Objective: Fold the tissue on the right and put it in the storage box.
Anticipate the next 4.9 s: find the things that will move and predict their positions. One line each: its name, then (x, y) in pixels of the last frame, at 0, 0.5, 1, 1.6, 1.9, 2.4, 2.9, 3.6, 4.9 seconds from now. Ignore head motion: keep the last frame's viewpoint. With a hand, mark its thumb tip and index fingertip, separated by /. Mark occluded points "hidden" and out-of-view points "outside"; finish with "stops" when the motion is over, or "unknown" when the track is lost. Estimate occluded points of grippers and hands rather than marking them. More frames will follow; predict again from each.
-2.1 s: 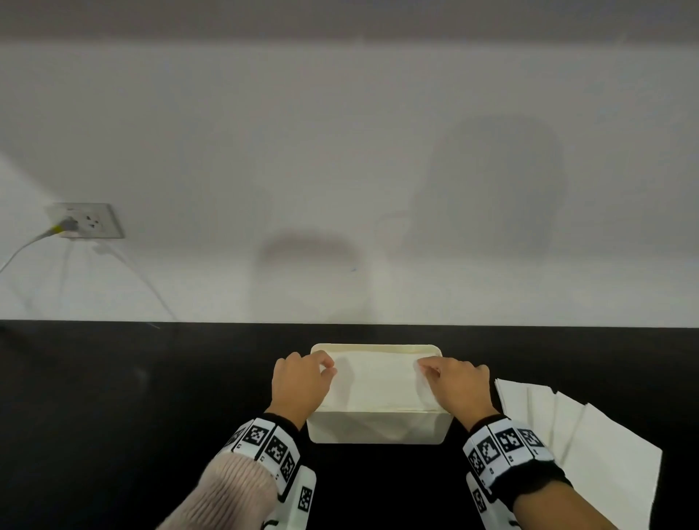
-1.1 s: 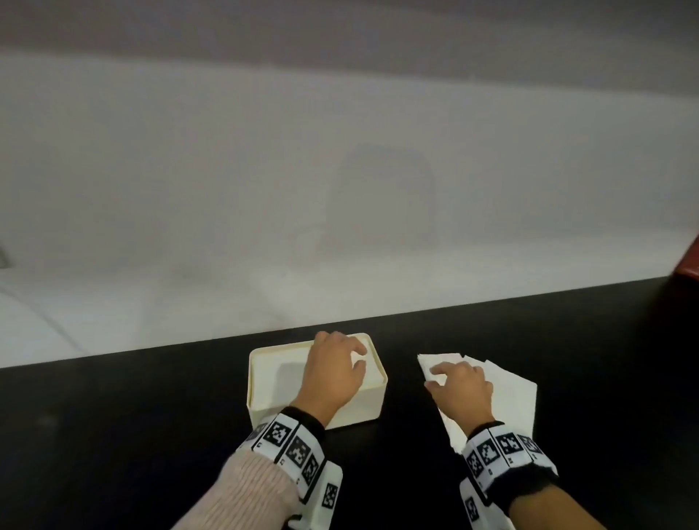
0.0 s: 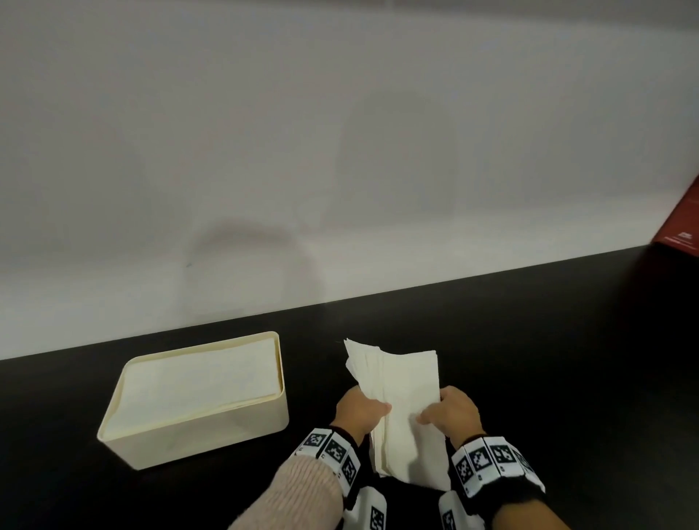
stack of white tissues: (402, 410) (396, 402) (351, 383) (276, 382) (219, 343) (201, 349) (202, 361) (198, 368) (200, 363)
left hand: (390, 406)/(380, 394) (396, 388)/(359, 346) (329, 348)/(335, 346) (274, 345)/(272, 322) (194, 324)/(193, 311) (151, 371)/(137, 349) (155, 367)/(148, 348) (154, 379)/(145, 353) (139, 385)/(136, 357)
right hand: (420, 420)/(433, 406) (407, 381)/(410, 395) (369, 353)/(364, 356) (265, 319)/(272, 317) (257, 391)/(259, 379) (254, 336)/(258, 323) (242, 358)/(244, 338) (240, 372)/(242, 345) (248, 366)/(248, 348)

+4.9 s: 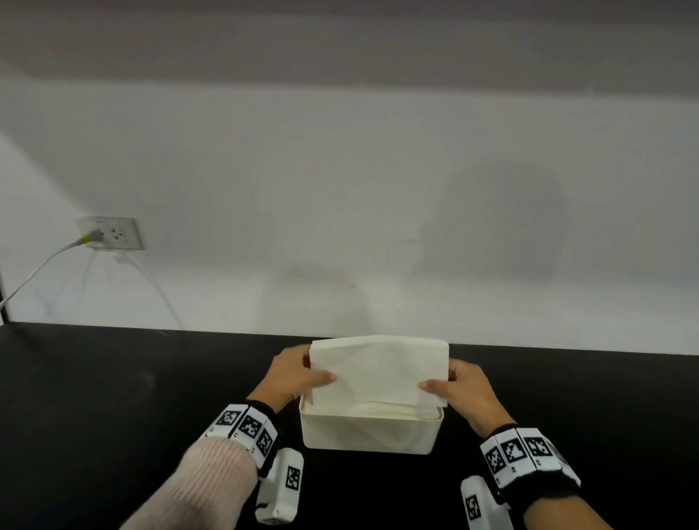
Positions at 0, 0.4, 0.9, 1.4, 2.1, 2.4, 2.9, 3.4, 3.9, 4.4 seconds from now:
stack of white tissues: (379, 372) (386, 345) (387, 339) (380, 373) (383, 361) (379, 372) (379, 366) (378, 375) (380, 351) (378, 368)
left hand: (336, 377)/(330, 354) (382, 338)/(374, 321) (355, 342)/(347, 324) (355, 372)/(339, 349) (354, 369)/(348, 345) (350, 377)/(340, 360) (347, 370)/(337, 347) (346, 377)/(339, 354) (339, 353)/(338, 342) (334, 354)/(328, 355)
right hand: (418, 385)/(421, 369) (394, 321)/(407, 291) (428, 357)/(439, 353) (408, 377)/(415, 360) (417, 376)/(417, 355) (411, 384)/(411, 362) (411, 381)/(411, 359) (414, 385)/(413, 362) (422, 355)/(418, 349) (424, 359)/(426, 359)

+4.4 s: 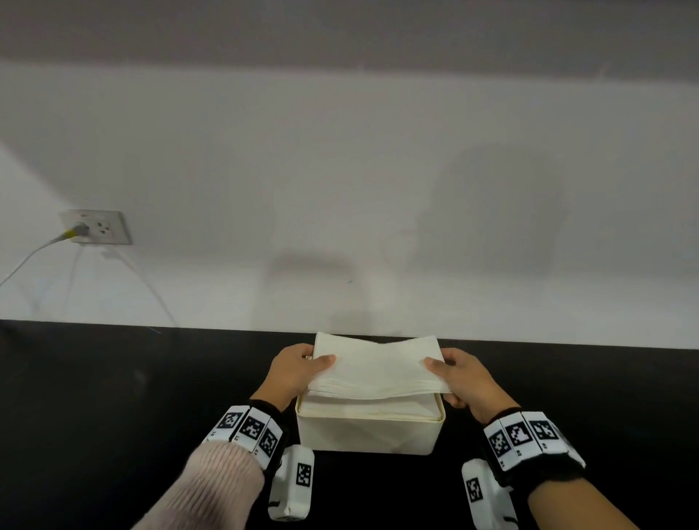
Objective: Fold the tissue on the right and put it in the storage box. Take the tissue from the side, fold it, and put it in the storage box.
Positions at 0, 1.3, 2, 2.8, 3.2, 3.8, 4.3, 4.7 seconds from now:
stack of white tissues: (378, 368) (370, 384) (369, 389) (374, 397) stops
left hand: (331, 353)/(325, 354) (325, 373)/(323, 352) (321, 405)/(322, 373) outside unknown
right hand: (425, 358)/(427, 358) (413, 382)/(413, 361) (412, 405)/(421, 372) outside unknown

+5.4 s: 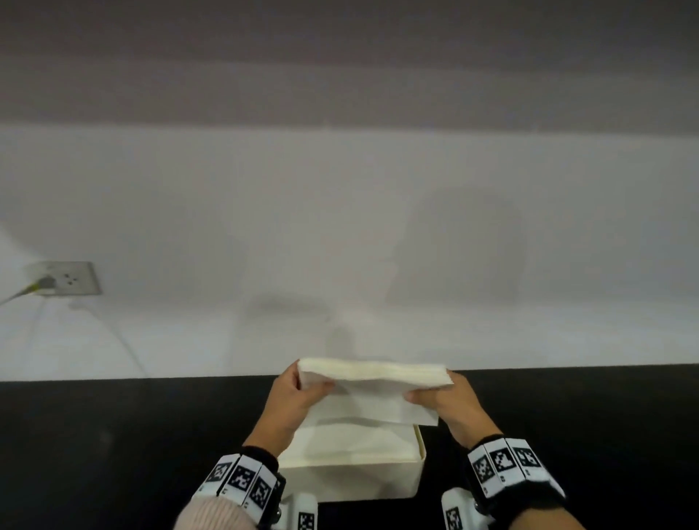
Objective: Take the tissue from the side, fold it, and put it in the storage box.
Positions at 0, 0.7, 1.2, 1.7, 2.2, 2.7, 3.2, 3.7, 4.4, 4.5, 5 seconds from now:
stack of white tissues: (372, 389) (365, 407) (358, 391) (354, 395) (356, 365) (360, 387) (350, 399) (350, 412) (352, 398) (352, 395) (355, 381)
left hand: (332, 386)/(327, 367) (335, 406)/(326, 380) (327, 405)/(320, 380) (327, 408)/(318, 383) (358, 372)/(351, 352) (316, 387)/(308, 373) (324, 405)/(311, 382) (322, 402)/(306, 374) (327, 401)/(312, 377) (325, 397)/(313, 376) (312, 382)/(302, 362)
right hand: (403, 403)/(407, 378) (392, 417)/(396, 392) (390, 413)/(393, 386) (385, 416)/(389, 389) (359, 375)/(379, 320) (396, 391)/(406, 379) (381, 413)/(386, 389) (383, 413)/(388, 386) (381, 411)/(386, 386) (382, 410)/(389, 383) (396, 379)/(408, 350)

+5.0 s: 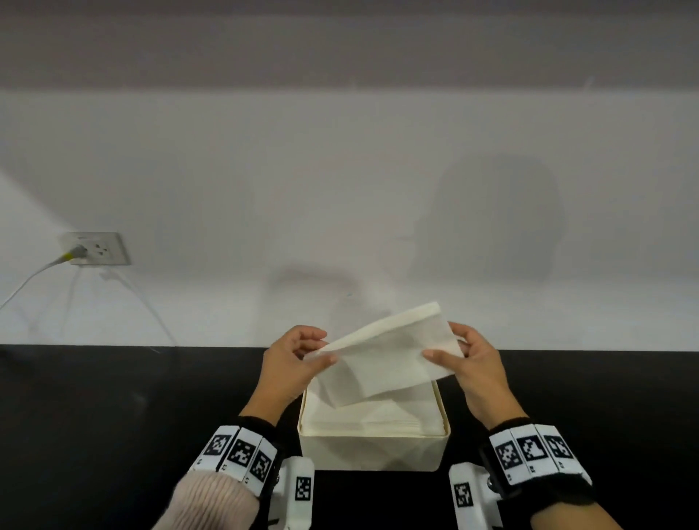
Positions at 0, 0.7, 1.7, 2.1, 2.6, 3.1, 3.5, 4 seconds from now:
stack of white tissues: (382, 355) (374, 345) (374, 387) (369, 383) (372, 395) (373, 393) (374, 400) (372, 403)
left hand: (336, 356)/(326, 335) (381, 363)/(365, 340) (344, 384)/(330, 359) (330, 355)/(315, 355) (334, 370)/(309, 357) (336, 373)/(330, 344) (330, 411)/(328, 377) (333, 420)/(330, 386)
right hand: (422, 355)/(436, 327) (368, 401)/(374, 374) (410, 395)/(413, 367) (418, 358)/(428, 337) (425, 378)/(414, 371) (424, 386)/(419, 373) (421, 411)/(419, 381) (418, 415)/(418, 385)

